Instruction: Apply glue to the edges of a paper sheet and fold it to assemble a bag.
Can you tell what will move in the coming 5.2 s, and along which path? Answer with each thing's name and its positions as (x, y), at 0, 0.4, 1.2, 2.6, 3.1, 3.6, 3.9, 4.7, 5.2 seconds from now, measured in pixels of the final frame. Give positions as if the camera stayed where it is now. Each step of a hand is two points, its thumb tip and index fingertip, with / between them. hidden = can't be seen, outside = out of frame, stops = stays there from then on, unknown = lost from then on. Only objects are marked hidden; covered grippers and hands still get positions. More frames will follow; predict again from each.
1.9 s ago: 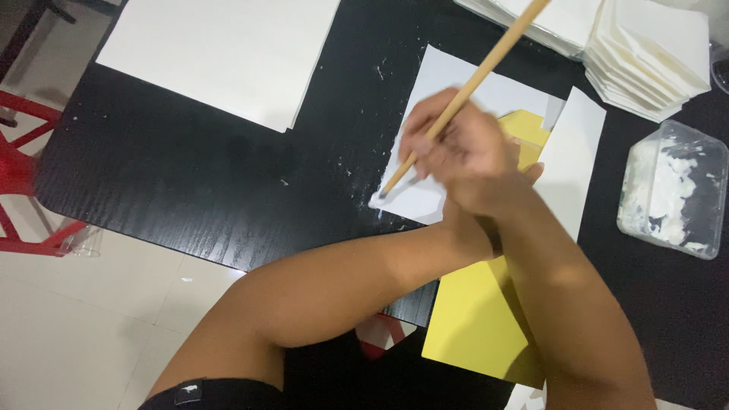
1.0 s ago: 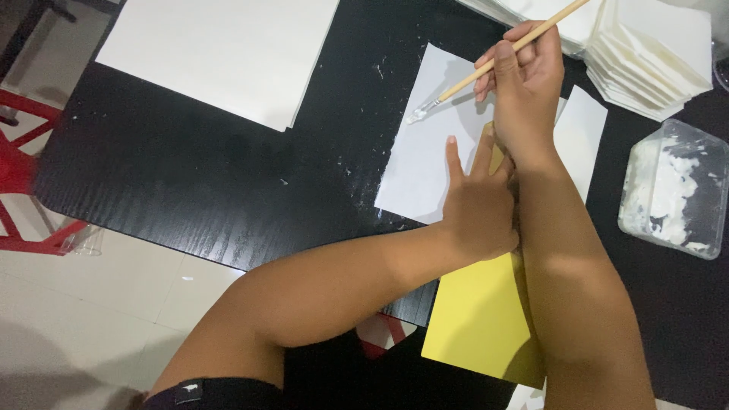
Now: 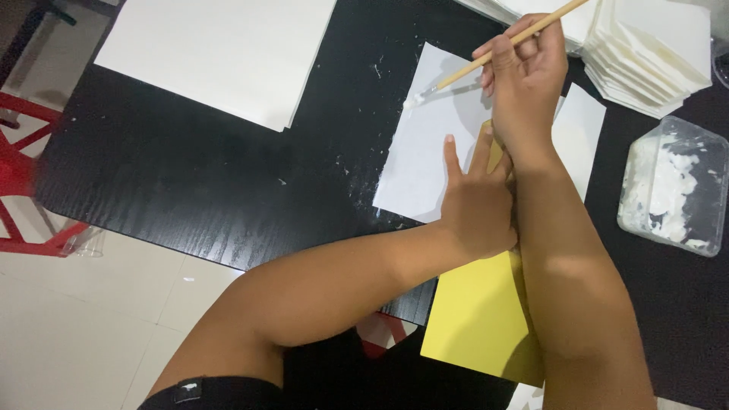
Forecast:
wooden glue brush: (497, 52) (503, 51) (553, 36) (572, 36) (558, 35) (524, 52) (566, 39) (527, 53) (569, 39)
right hand: (503, 31)/(509, 39) (503, 30)/(511, 34) (509, 39)/(516, 31) (501, 44)/(502, 43) (502, 40)/(505, 39) (499, 49)/(499, 44) (500, 39)/(496, 41) (491, 56)/(492, 51) (502, 41)/(498, 42)

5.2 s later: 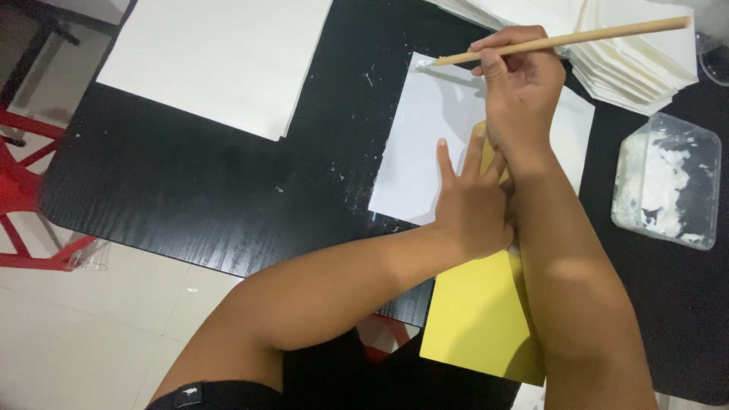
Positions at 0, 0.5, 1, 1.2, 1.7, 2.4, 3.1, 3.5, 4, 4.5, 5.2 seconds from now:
wooden glue brush: (549, 42) (519, 54) (448, 101) (440, 97) (477, 53) (489, 51) (498, 43) (521, 35) (557, 27) (544, 29) (554, 36)
left hand: (514, 214)/(516, 172) (511, 219)/(519, 168) (511, 216)/(511, 169) (509, 216)/(513, 171) (512, 223)/(516, 172) (506, 216)/(507, 174) (509, 220)/(508, 179) (510, 227)/(500, 189) (507, 218)/(507, 180) (505, 221)/(511, 174) (509, 226)/(511, 175)
right hand: (485, 46)/(481, 47) (463, 72)/(462, 68) (390, 153)/(381, 149) (395, 150)/(384, 146) (496, 26)/(495, 12) (500, 26)/(505, 33) (503, 24)/(509, 32) (510, 23)/(517, 30) (512, 22)/(519, 28) (496, 25)/(505, 25) (500, 30)/(503, 32)

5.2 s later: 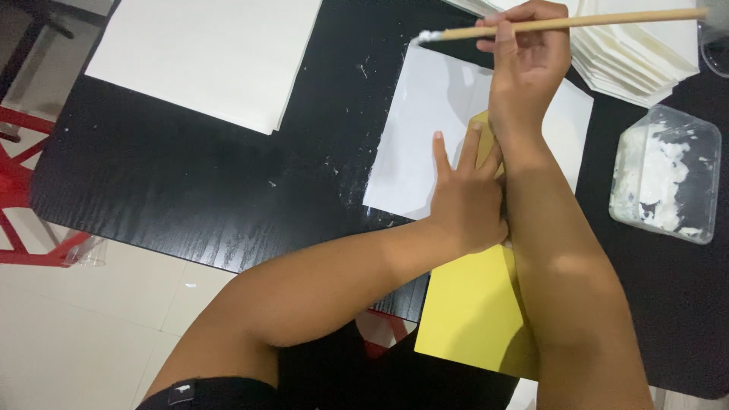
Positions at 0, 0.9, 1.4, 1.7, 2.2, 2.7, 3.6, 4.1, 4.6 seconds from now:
wooden glue brush: (558, 24) (484, 63) (654, 38) outside (712, 98) outside stops
white paper sheet: (449, 118) (449, 118) (449, 118) (449, 118) (449, 118) (449, 118) (433, 116) (444, 110) (449, 109)
left hand: (510, 220)/(512, 169) (487, 209)/(503, 170) (534, 200)/(529, 151) (525, 185)/(523, 137) (516, 181)/(524, 137) (507, 166)/(522, 130) (469, 51)/(464, 26) (439, 34)/(435, 14) (431, 64)/(411, 12)
right hand: (503, 18)/(505, 20) (427, 93)/(427, 87) (698, 3)/(703, 13) outside (686, 97)/(695, 94) (645, 92)/(637, 89) (531, 126)/(548, 89) (532, 127)/(549, 89) (536, 124)/(559, 85)

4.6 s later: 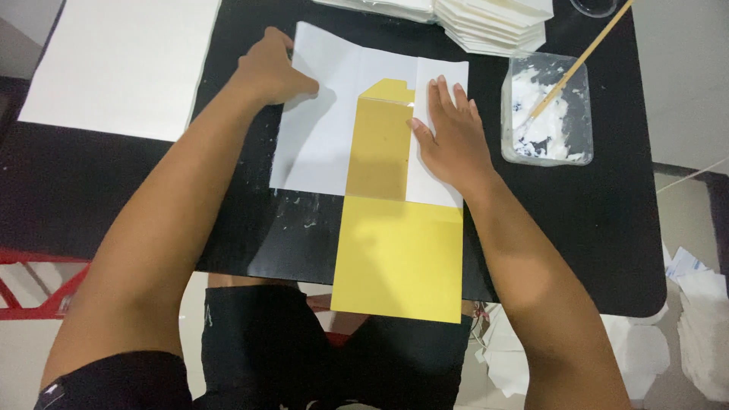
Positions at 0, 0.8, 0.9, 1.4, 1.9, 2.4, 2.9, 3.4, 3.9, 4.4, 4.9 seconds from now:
white paper sheet: (337, 123) (341, 116) (342, 112) (346, 112) (398, 115) (400, 119) (402, 123) (408, 122) (409, 106) (413, 149) (416, 100)
left hand: (308, 89)/(286, 50) (322, 114)/(285, 69) (324, 144)/(276, 84) (346, 178)/(282, 125) (380, 180)/(349, 120) (375, 197)/(379, 128) (384, 203)/(401, 149) (410, 224)/(417, 180) (427, 165)/(432, 126) (435, 109)/(434, 72) (431, 175)/(433, 118)
right hand: (415, 121)/(431, 84) (407, 119)/(436, 77) (411, 117)/(436, 78) (433, 111)/(440, 79) (442, 121)/(437, 77) (438, 111)/(441, 75) (443, 112)/(440, 75) (435, 102)/(443, 73) (443, 101)/(441, 77) (452, 96)/(449, 78) (470, 88)/(452, 78)

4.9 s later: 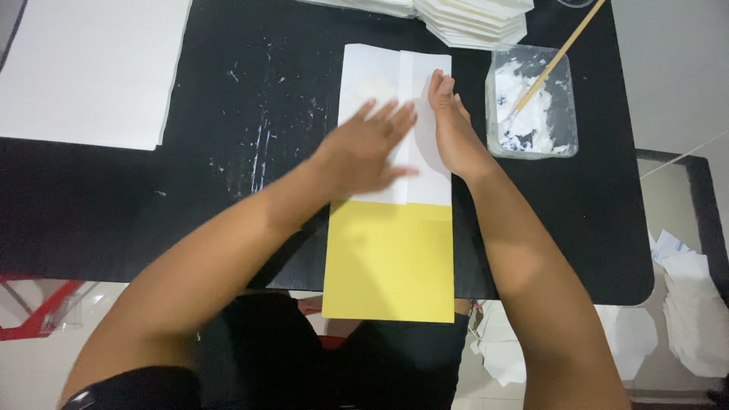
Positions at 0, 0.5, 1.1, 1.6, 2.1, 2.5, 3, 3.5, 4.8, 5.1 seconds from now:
white paper sheet: (399, 97) (398, 107) (397, 87) (401, 123) (404, 132) (406, 133) (403, 132) (400, 136) (400, 131) (400, 127)
left hand: (418, 172)/(418, 114) (418, 175)/(417, 127) (416, 155)/(417, 107) (388, 161)/(382, 145) (374, 111)/(363, 87) (377, 108)/(367, 84) (378, 110)/(374, 88) (384, 120)/(399, 109) (396, 178)/(403, 140) (391, 174)/(395, 150)
right hand: (453, 83)/(435, 72) (451, 87)/(438, 73) (445, 89)/(430, 75) (421, 104)/(421, 83) (427, 103)/(436, 93) (428, 103)/(432, 91) (434, 98)/(435, 82) (431, 124)/(418, 104) (405, 120)/(419, 92) (394, 136)/(416, 94)

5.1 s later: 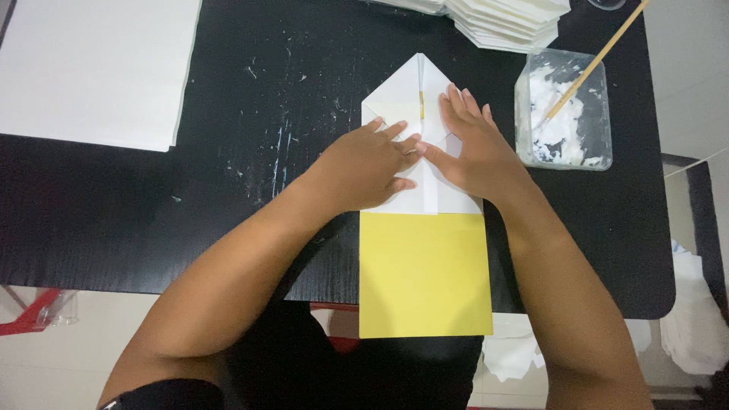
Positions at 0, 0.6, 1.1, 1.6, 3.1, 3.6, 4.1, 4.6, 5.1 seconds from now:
white paper sheet: (424, 134) (425, 133) (423, 140) (427, 137) (420, 134) (422, 133) (422, 136) (427, 170) (425, 173)
yellow cardboard template: (424, 251) (424, 251) (424, 251) (424, 251) (424, 251) (424, 251) (424, 251) (443, 290) (436, 291)
left hand: (415, 184)/(418, 158) (435, 147)/(446, 68) (426, 162)/(439, 70) (433, 155)/(445, 77) (397, 133)/(409, 115) (410, 138)/(418, 118) (414, 142)/(419, 124) (413, 162)/(417, 155) (409, 168)/(414, 160)
right hand: (418, 143)/(440, 99) (409, 154)/(444, 90) (451, 119)/(472, 84) (446, 122)/(444, 97) (433, 144)/(425, 130) (436, 147)/(429, 138) (433, 145)/(427, 143) (434, 145)/(429, 140) (430, 163)/(425, 157)

